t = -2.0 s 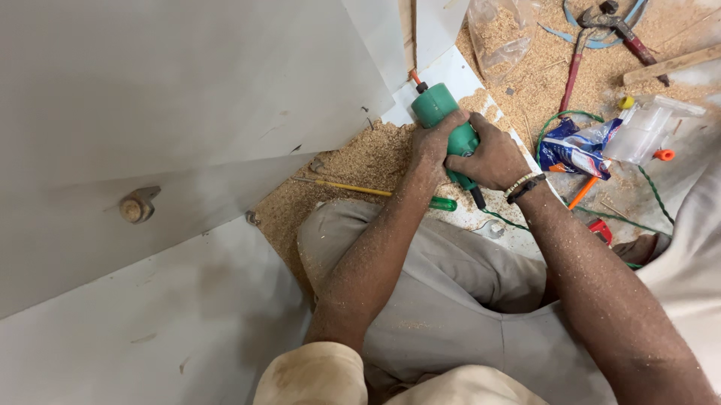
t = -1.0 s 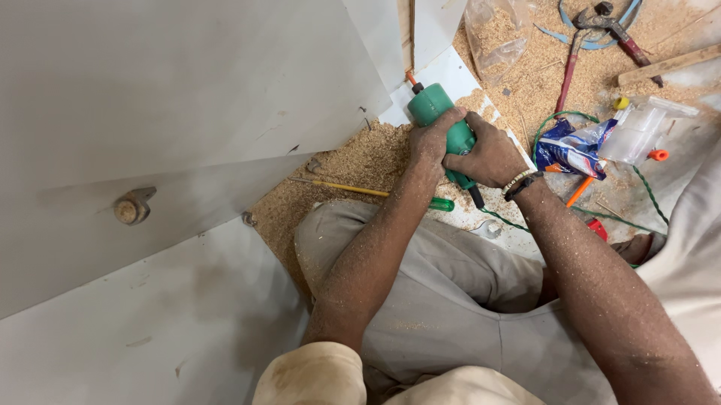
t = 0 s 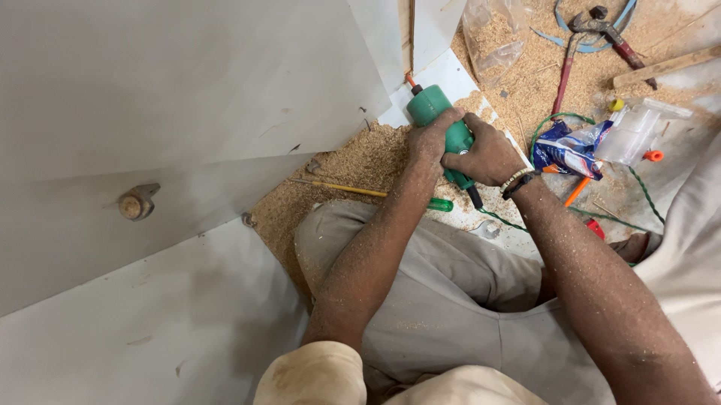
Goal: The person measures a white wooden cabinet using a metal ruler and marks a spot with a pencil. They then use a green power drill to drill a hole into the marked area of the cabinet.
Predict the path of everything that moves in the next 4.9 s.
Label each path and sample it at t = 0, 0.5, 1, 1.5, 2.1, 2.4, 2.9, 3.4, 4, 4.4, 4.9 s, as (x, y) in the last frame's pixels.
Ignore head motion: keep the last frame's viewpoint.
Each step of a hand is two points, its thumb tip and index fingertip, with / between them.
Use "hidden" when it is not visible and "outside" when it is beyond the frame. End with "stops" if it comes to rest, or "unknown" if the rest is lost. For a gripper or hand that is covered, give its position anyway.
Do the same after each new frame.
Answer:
left hand: (457, 111)/(450, 118) (458, 113)/(452, 120) (454, 116)/(454, 122) (442, 117)/(440, 120) (452, 111)/(449, 115) stops
right hand: (445, 160)/(464, 126) (445, 163)/(462, 126) (439, 179)/(463, 122) (437, 171)/(453, 127) (446, 168)/(461, 123) (447, 166)/(461, 123) (446, 164)/(463, 126) (447, 162)/(465, 128) stops

